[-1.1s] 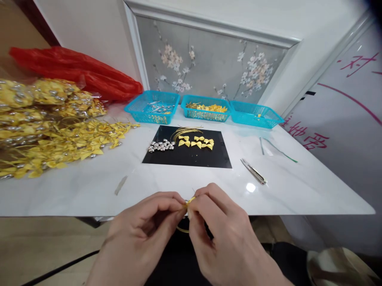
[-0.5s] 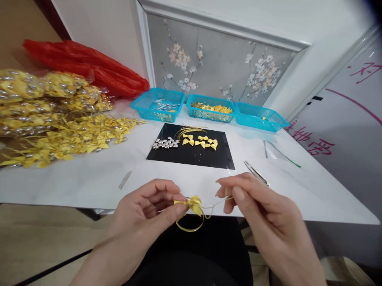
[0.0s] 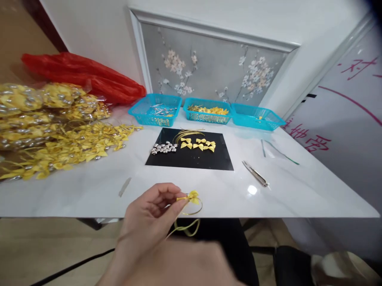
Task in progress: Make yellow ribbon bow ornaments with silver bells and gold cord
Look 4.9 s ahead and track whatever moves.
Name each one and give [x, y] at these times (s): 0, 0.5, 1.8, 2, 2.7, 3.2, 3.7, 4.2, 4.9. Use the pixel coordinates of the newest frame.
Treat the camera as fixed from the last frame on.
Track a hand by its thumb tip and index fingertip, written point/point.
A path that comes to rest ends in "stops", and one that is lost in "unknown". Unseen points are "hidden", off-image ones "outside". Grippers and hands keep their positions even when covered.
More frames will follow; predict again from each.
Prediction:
yellow ribbon bow ornament with silver bells and gold cord: [193, 198] [193, 196] [195, 200] [195, 201] [195, 206] [197, 208] [196, 207] [195, 206] [193, 209]
left hand: [188, 200]/[178, 193] [191, 201]/[179, 194] [192, 207]/[183, 196] [192, 210]/[184, 198] [192, 216]/[186, 200] [196, 217]/[189, 201] [197, 215]/[188, 201] [198, 214]/[189, 201] [198, 218]/[187, 207]

